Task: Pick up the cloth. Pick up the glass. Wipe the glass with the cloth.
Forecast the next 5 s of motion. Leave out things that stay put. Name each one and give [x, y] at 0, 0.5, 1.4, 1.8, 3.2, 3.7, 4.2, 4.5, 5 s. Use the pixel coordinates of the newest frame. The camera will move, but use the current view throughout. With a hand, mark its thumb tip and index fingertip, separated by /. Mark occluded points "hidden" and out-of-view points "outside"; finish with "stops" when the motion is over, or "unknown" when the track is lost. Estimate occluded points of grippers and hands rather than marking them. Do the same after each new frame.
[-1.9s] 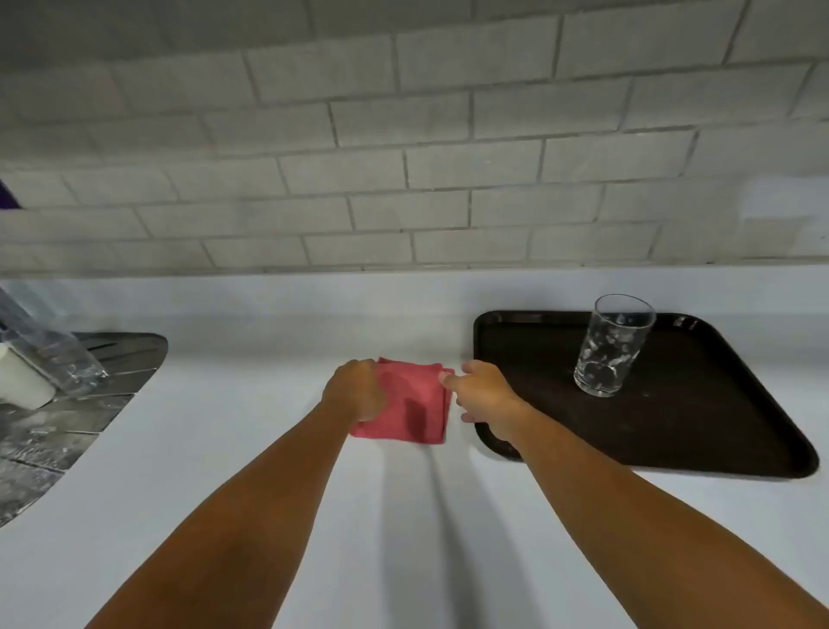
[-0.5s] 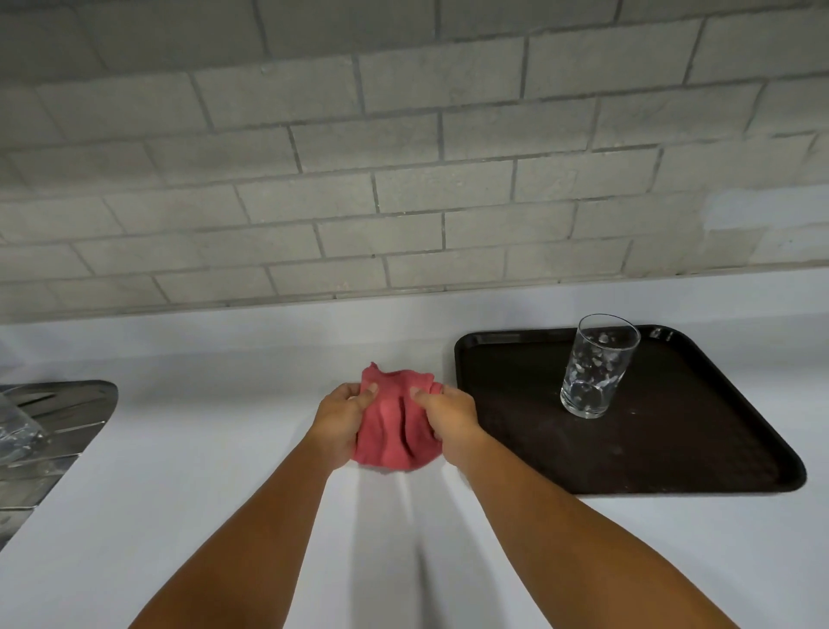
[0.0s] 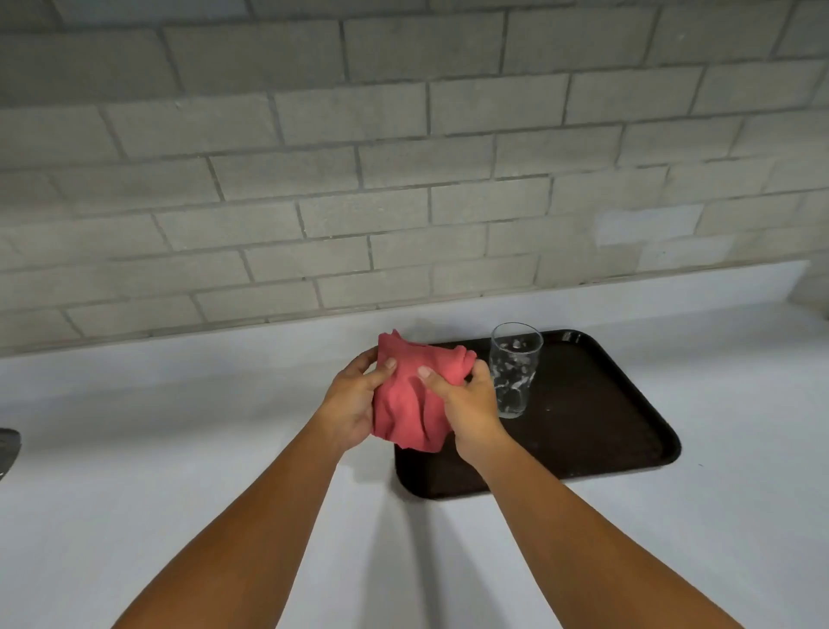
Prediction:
pink cloth: [414, 393] [532, 424] [564, 381] [551, 376] [566, 319] [539, 308] [553, 308] [560, 305] [580, 324]
clear drinking glass: [513, 371] [513, 371] [515, 368] [520, 368] [509, 309] [501, 326] [513, 323] [523, 316] [546, 333]
left hand: [399, 363]/[398, 352] [503, 377]/[507, 377] [535, 357]/[510, 345] [535, 318]/[524, 332] [506, 238]/[505, 291] [492, 258]/[503, 290] [505, 259]/[523, 302] [513, 254]/[537, 294] [538, 270]/[553, 307]
right hand: [422, 374]/[447, 362] [544, 397]/[552, 383] [554, 359]/[557, 341] [538, 351]/[539, 326] [564, 272]/[580, 224] [536, 310]/[532, 261] [558, 298]/[559, 253] [569, 290]/[564, 248] [591, 295]/[586, 258]

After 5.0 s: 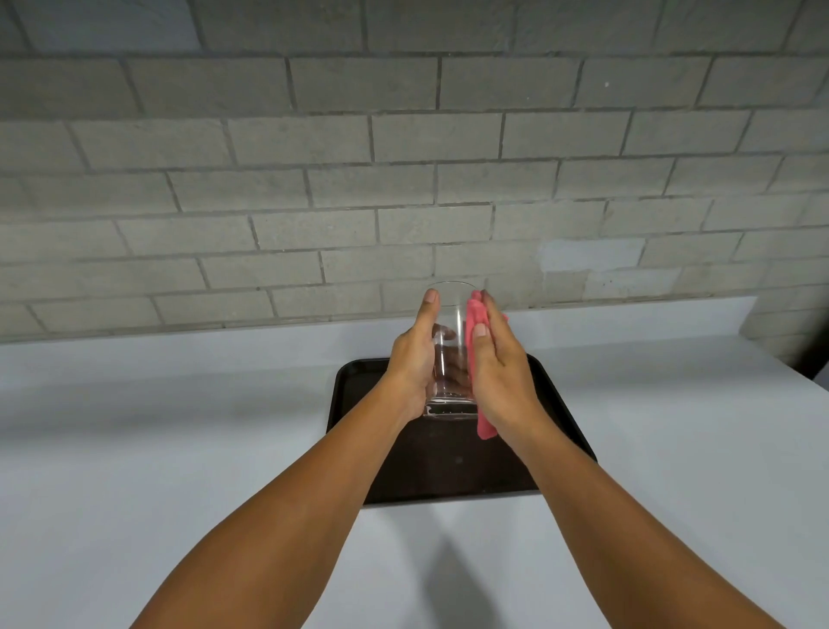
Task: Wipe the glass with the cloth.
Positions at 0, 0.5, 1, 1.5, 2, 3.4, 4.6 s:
pink cloth: [475, 344] [481, 330] [488, 354] [477, 359] [474, 362] [486, 358] [488, 359]
clear drinking glass: [451, 350] [457, 343] [459, 356] [452, 359] [452, 355] [463, 366] [463, 360]
left hand: [441, 291]/[464, 327] [443, 282]/[470, 322] [448, 294]/[476, 330] [434, 302]/[460, 328] [427, 306]/[464, 335] [454, 318]/[477, 351] [450, 311]/[471, 329]
right hand: [482, 317]/[486, 282] [488, 306]/[492, 271] [493, 329]/[502, 292] [481, 335]/[493, 296] [480, 348]/[486, 310] [499, 337]/[505, 300] [493, 344]/[504, 304]

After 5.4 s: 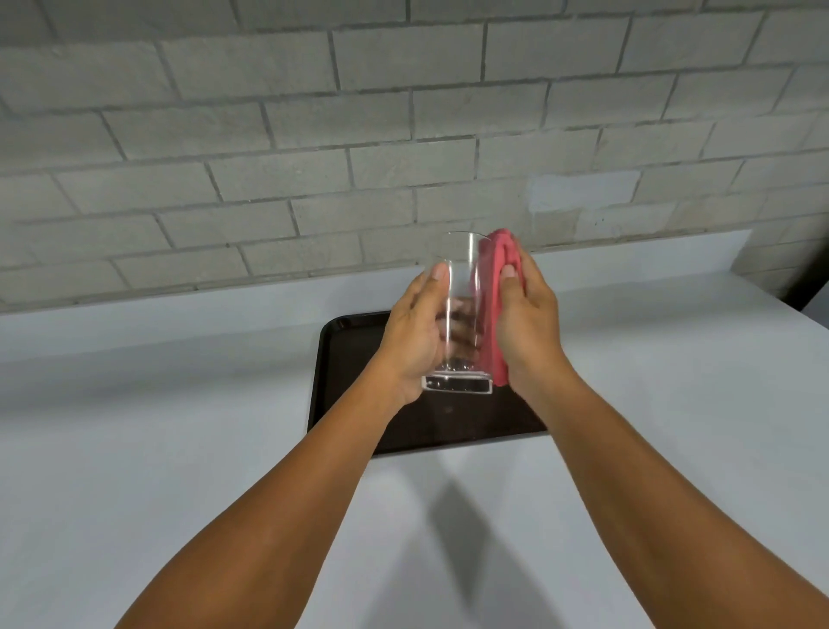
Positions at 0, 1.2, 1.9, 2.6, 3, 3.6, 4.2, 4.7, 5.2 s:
pink cloth: [495, 309] [472, 310] [470, 306] [479, 289] [479, 301] [459, 290] [483, 308] [494, 291] [464, 291]
clear drinking glass: [461, 313] [446, 306] [443, 295] [453, 301] [452, 305] [435, 286] [450, 309] [463, 303] [445, 291]
left hand: [445, 267]/[459, 276] [437, 259]/[452, 275] [421, 250]/[447, 269] [448, 253]/[464, 278] [450, 261]/[460, 279] [417, 244]/[448, 268] [430, 263]/[461, 293] [439, 256]/[459, 274] [438, 242]/[450, 261]
right hand: [502, 263]/[505, 225] [485, 274]/[491, 234] [475, 285]/[480, 241] [481, 271]/[492, 231] [493, 273]/[499, 232] [468, 289]/[469, 241] [491, 269]/[492, 229] [502, 260]/[508, 221] [469, 283]/[478, 236]

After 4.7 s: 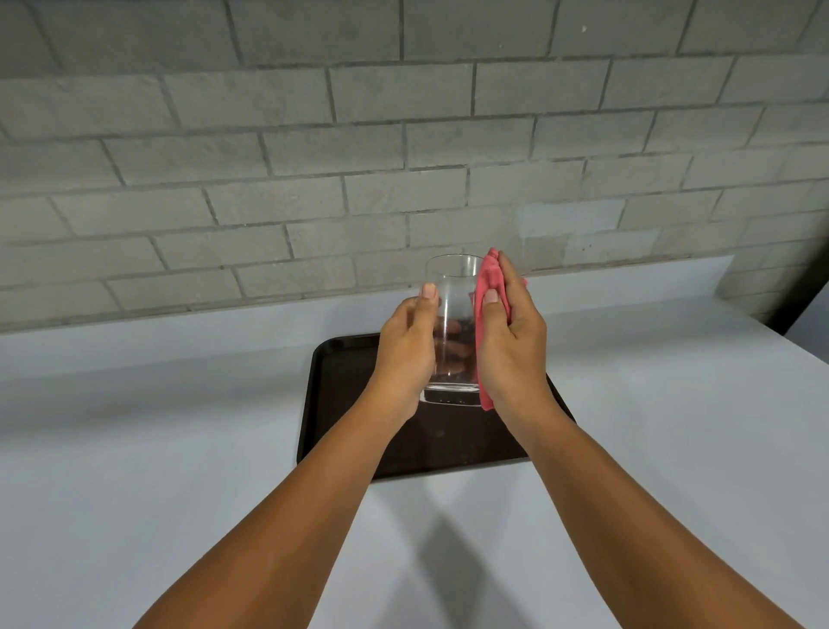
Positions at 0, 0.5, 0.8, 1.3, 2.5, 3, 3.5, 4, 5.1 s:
pink cloth: [483, 318] [454, 319] [475, 316] [475, 321] [468, 339] [475, 325] [467, 322] [478, 314] [505, 380]
clear drinking glass: [453, 329] [435, 318] [447, 334] [441, 329] [444, 317] [443, 328] [439, 324] [457, 319] [451, 347]
left hand: [430, 284]/[450, 300] [429, 270]/[441, 288] [422, 282]/[446, 302] [412, 278]/[442, 292] [432, 273]/[451, 296] [422, 284]/[448, 309] [416, 289]/[446, 306] [446, 284]/[454, 305] [460, 340]/[440, 330]
right hand: [491, 288]/[497, 250] [458, 311]/[467, 266] [483, 281]/[488, 239] [485, 291]/[490, 252] [480, 299]/[485, 259] [487, 287]/[487, 254] [475, 294]/[479, 256] [487, 279]/[487, 245] [524, 349]/[517, 331]

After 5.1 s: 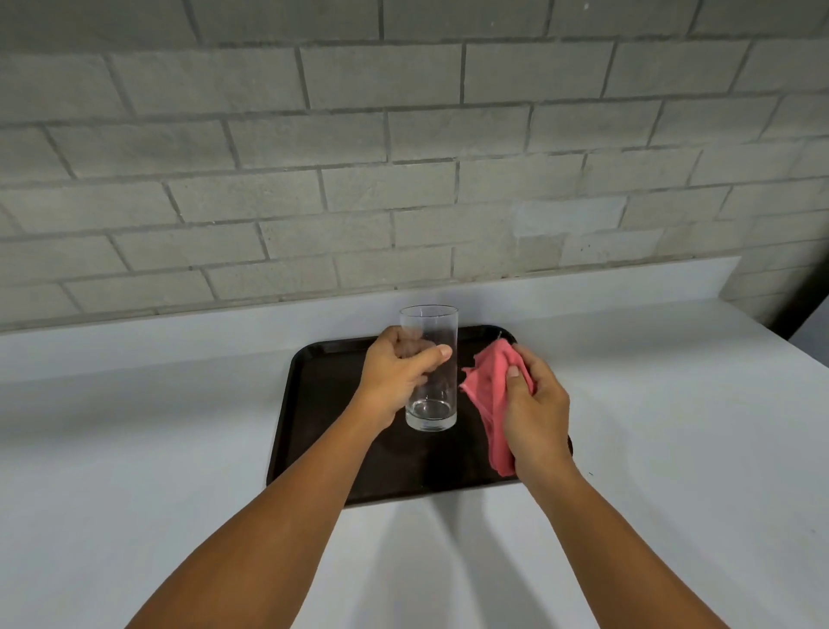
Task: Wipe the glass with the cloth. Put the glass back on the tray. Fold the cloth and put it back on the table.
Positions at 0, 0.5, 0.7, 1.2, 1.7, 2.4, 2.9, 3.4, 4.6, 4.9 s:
pink cloth: [494, 399] [498, 441] [494, 438] [488, 438] [467, 440] [419, 433] [379, 450] [380, 427] [196, 490] [185, 500]
left hand: [445, 353]/[424, 341] [446, 363]/[415, 337] [450, 369]/[420, 338] [441, 369]/[412, 340] [420, 373]/[446, 409] [394, 390]/[400, 378] [326, 380]/[330, 407] [363, 395]/[390, 411] [144, 434]/[153, 461] [133, 451]/[123, 493]
right hand: [514, 366]/[507, 344] [518, 400]/[512, 380] [517, 393]/[510, 374] [515, 393]/[508, 374] [490, 396]/[475, 394] [450, 366]/[432, 368] [420, 392]/[421, 362] [398, 366]/[395, 347] [238, 445]/[230, 425] [231, 453]/[224, 444]

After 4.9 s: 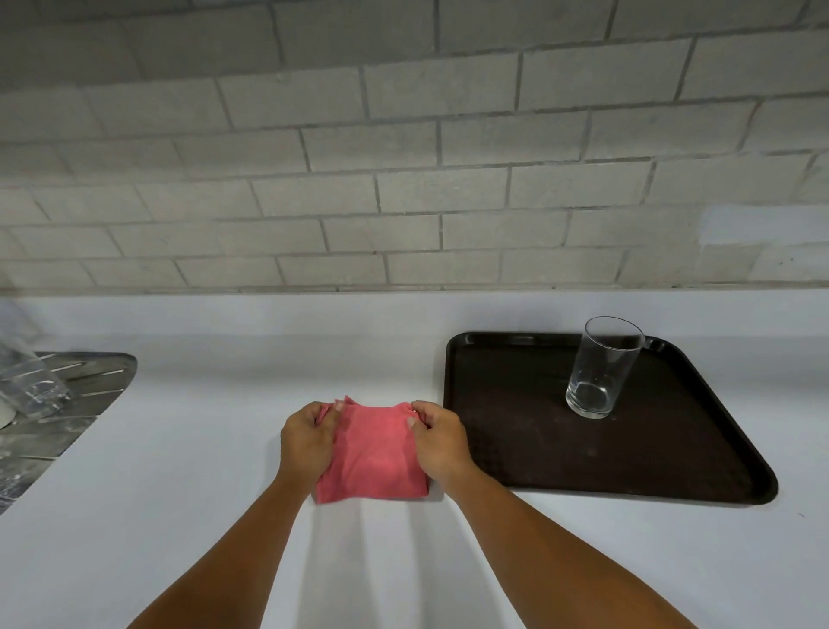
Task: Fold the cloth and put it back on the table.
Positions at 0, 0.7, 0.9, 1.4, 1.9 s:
left hand: [335, 401]/[329, 435] [340, 407]/[333, 425] [345, 414]/[331, 395] [352, 435]/[342, 399] [352, 452]/[343, 409]
right hand: [411, 418]/[403, 409] [414, 433]/[404, 410] [387, 432]/[387, 403] [377, 462]/[400, 405] [377, 475]/[400, 407]

